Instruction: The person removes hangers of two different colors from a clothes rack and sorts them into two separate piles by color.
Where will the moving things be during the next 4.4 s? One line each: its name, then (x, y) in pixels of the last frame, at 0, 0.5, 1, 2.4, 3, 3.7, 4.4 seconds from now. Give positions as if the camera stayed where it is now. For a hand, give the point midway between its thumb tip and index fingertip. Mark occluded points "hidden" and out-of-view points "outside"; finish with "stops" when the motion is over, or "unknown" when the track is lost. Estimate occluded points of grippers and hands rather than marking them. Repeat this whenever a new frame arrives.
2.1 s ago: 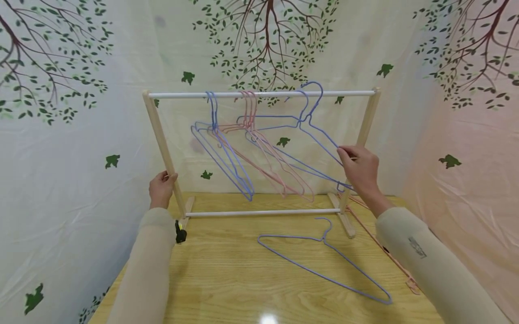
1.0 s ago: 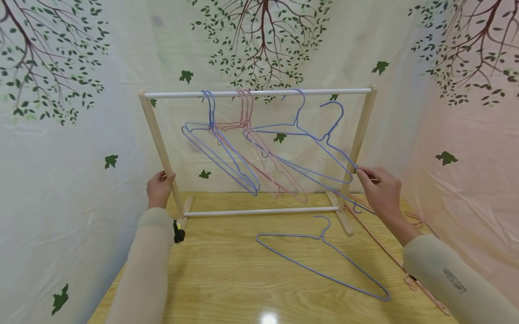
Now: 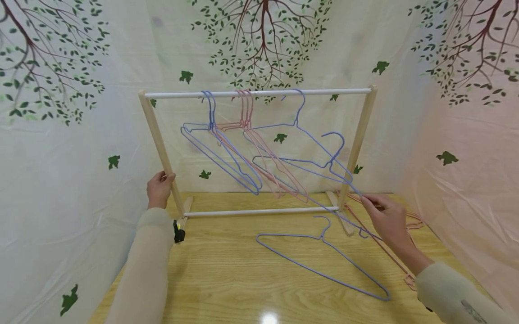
blue hanger with small hooks: (322, 187) (320, 204) (318, 219) (315, 243) (313, 249) stops
right hand: (362, 198) (358, 215) (358, 232) (349, 247) (349, 243) (357, 205) (342, 158)

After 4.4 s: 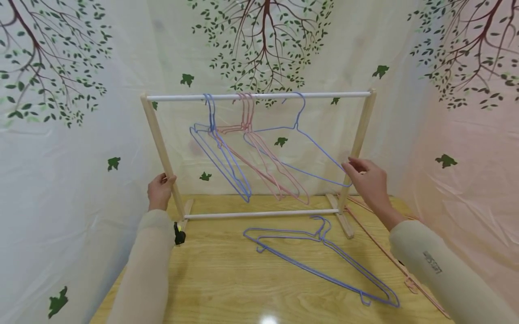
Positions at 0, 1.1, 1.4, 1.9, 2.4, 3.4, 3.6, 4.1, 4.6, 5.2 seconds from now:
light blue hanger: (295, 148) (296, 148) (296, 148) (299, 136) (313, 134) (330, 157) (334, 165) (336, 189) (334, 209) (327, 232)
right hand: (345, 162) (321, 146) (320, 149) (324, 141) (339, 140) (360, 165) (364, 173) (366, 197) (366, 219) (359, 244)

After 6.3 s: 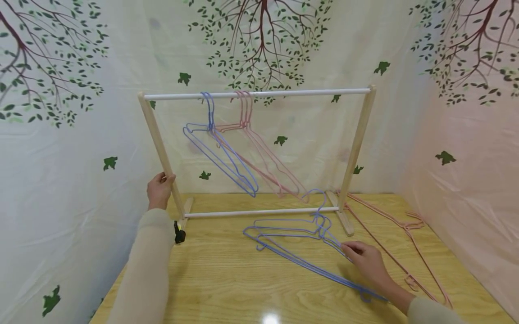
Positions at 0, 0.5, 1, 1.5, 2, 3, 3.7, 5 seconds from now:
pink hanger with small hooks: (259, 152) (259, 152) (259, 152) (259, 152) (259, 152) (259, 152) (260, 152) (271, 152)
right hand: (342, 246) (339, 242) (341, 238) (346, 217) (342, 196) (296, 162) (279, 161) (300, 158)

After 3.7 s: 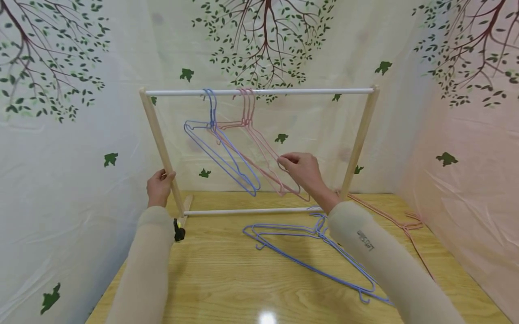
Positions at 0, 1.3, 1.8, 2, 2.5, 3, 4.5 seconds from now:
pink hanger with small hooks: (260, 149) (272, 150) (280, 150) (276, 150) (275, 148) (277, 147) (297, 167)
right hand: (279, 158) (301, 157) (310, 159) (306, 159) (305, 160) (306, 161) (321, 180)

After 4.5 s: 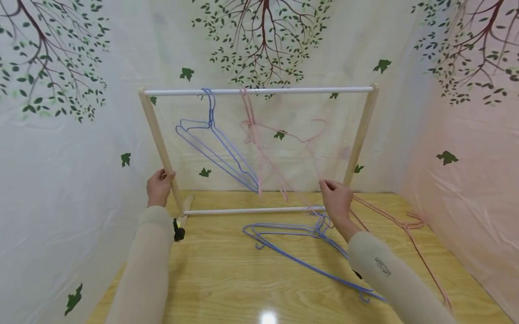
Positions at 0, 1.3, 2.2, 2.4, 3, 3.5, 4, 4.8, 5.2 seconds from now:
pink hanger with small hooks: (297, 167) (312, 170) (369, 197) (381, 198) (425, 192) (426, 207) (396, 222) (397, 241) (390, 242)
right hand: (321, 180) (340, 187) (400, 223) (410, 227) (451, 230) (455, 245) (423, 249) (424, 245) (426, 238)

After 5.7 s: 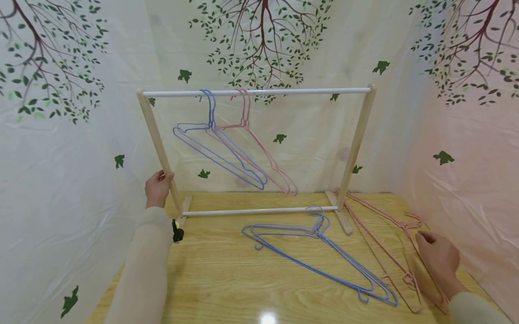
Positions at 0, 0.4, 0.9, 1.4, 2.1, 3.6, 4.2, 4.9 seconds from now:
pink notched hanger: (252, 148) (252, 148) (252, 148) (252, 148) (252, 147) (274, 144) (310, 147) (346, 165)
right hand: (421, 233) (407, 222) (374, 195) (322, 166) (276, 152) (297, 156) (334, 165) (369, 188)

